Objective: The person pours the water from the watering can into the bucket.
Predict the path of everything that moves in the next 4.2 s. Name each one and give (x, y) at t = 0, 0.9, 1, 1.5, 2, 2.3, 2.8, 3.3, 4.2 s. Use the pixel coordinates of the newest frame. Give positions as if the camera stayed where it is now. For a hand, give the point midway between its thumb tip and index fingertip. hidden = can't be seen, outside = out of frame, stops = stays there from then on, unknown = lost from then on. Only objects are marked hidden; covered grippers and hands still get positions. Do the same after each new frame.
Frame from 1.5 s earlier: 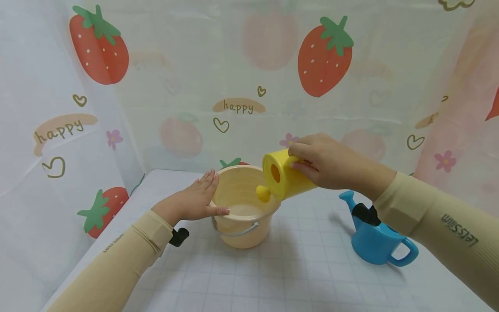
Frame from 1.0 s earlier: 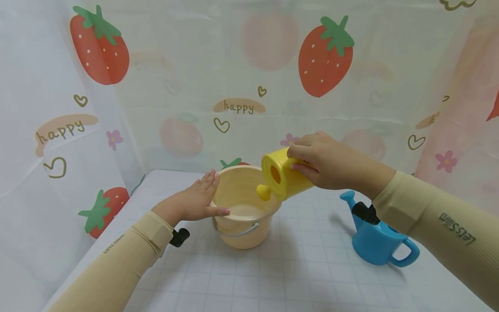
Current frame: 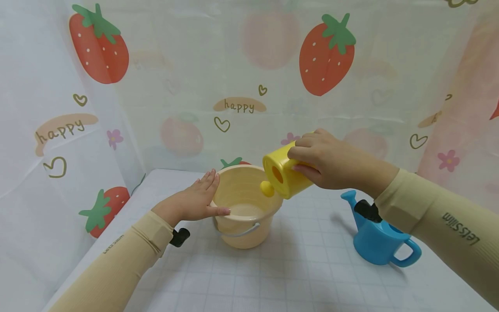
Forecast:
yellow watering can: (290, 170) (289, 169) (289, 169) (290, 170) (291, 171) (292, 170) (294, 172) (295, 170) (314, 176)
right hand: (287, 170) (286, 169) (286, 170) (287, 170) (289, 171) (289, 170) (290, 171) (292, 165) (318, 158)

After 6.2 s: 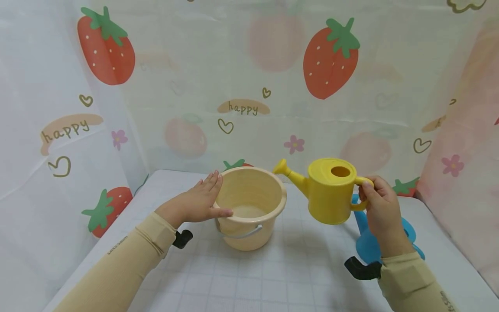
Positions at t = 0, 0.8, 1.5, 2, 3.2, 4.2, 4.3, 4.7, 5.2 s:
yellow watering can: (330, 192) (333, 195) (326, 211) (320, 225) (317, 229) stops
right hand: (350, 179) (350, 191) (340, 210) (335, 220) (330, 229) (338, 226) (339, 226) (354, 219) (385, 217)

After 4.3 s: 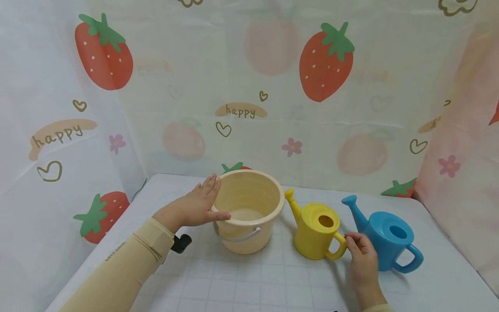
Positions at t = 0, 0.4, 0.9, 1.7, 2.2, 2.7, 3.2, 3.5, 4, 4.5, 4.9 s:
blue watering can: (386, 241) (386, 241) (386, 241) (386, 241) (386, 241) (384, 242) (383, 242) (384, 243) (389, 233) (395, 219) (392, 210)
right hand: (338, 228) (353, 221) (384, 218) (413, 234) (404, 241) (398, 246) (396, 247) (397, 246) (404, 237) (412, 224) (409, 213)

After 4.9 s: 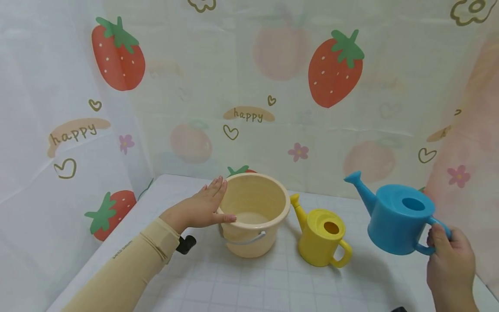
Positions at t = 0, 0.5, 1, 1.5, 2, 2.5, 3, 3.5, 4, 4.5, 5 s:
blue watering can: (400, 219) (388, 206) (363, 197) (346, 194) (335, 192) (330, 190) (325, 189) (323, 188) stops
right hand: (416, 221) (407, 207) (383, 194) (366, 189) (355, 185) (348, 180) (342, 176) (338, 174) (336, 173) stops

